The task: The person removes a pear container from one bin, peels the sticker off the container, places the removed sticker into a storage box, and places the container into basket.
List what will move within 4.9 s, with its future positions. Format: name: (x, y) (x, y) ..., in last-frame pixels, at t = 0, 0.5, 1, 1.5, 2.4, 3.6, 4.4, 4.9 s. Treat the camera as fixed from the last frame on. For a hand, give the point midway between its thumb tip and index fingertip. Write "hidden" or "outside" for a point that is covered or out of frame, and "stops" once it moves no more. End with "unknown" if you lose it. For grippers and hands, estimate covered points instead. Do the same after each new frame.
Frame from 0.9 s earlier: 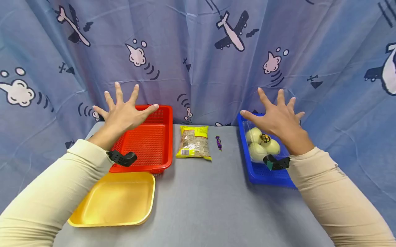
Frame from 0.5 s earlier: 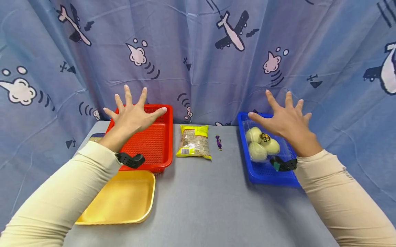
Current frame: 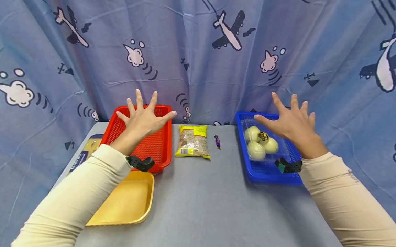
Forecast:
left hand: (172, 101) (186, 104) (201, 111) (212, 116) unknown

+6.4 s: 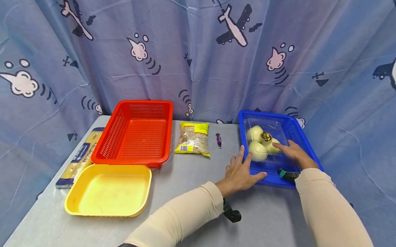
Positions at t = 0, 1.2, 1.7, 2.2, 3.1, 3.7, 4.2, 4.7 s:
clear plastic pear container: (267, 141) (266, 140) (271, 137) (275, 135) (279, 129) (278, 126) (277, 125) (274, 125)
round black and yellow sticker: (266, 137) (265, 135) (271, 131) (276, 129) (280, 122) (280, 118) (279, 116) (276, 115)
right hand: (288, 141) (285, 142) (293, 140) (299, 137) (304, 130) (306, 127) stops

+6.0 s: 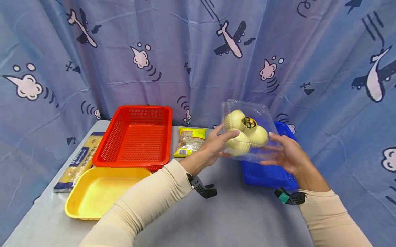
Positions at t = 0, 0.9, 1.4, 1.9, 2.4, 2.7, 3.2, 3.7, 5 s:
clear plastic pear container: (249, 131) (234, 139) (227, 147) (216, 154) (209, 161) (206, 166) (203, 171) (202, 174) (200, 174)
round black and yellow sticker: (249, 123) (234, 131) (227, 139) (217, 146) (209, 154) (206, 159) (203, 164) (201, 167) (199, 168)
left hand: (237, 127) (222, 135) (215, 144) (206, 153) (198, 161) (195, 167) (193, 173) (191, 176) (191, 177)
right hand: (274, 137) (262, 147) (255, 156) (244, 163) (235, 170) (232, 174) (228, 179) (226, 182) (224, 181)

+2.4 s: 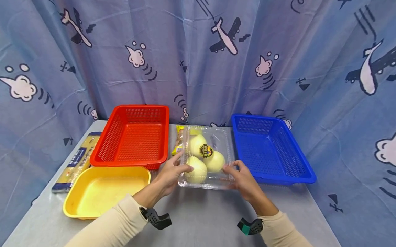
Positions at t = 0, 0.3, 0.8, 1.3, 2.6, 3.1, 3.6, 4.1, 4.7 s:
clear plastic pear container: (206, 158) (203, 163) (200, 168) (199, 171) stops
round black and yellow sticker: (206, 151) (203, 156) (200, 162) (199, 164) stops
left hand: (195, 158) (193, 165) (190, 171) (189, 173) (188, 175) stops
right hand: (232, 166) (229, 171) (225, 176) (223, 178) (222, 177) (223, 175) (226, 161) (220, 153) (214, 151)

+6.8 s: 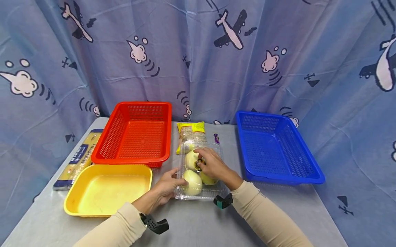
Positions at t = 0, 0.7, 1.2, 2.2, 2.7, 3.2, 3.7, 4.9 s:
round black and yellow sticker: (199, 165) (199, 164) (202, 163) (209, 156) (209, 156) (211, 157) (213, 155) (215, 154)
left hand: (191, 176) (191, 176) (191, 176) (190, 174) (188, 172) (183, 171) (173, 165) (129, 161)
right hand: (203, 157) (203, 163) (207, 158) (220, 153) (220, 153) (221, 153) (224, 152) (226, 151)

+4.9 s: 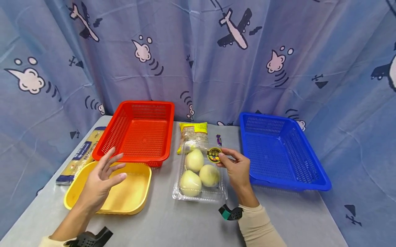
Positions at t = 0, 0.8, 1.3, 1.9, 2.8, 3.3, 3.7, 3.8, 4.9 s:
round black and yellow sticker: (215, 155) (215, 155) (215, 155) (215, 155) (214, 155) (215, 155) (213, 154) (213, 154) (193, 149)
left hand: (127, 159) (108, 161) (98, 163) (82, 168) (85, 181) (89, 184) stops
right hand: (227, 152) (227, 152) (227, 152) (227, 152) (226, 152) (226, 151) (226, 150) (225, 150) (206, 145)

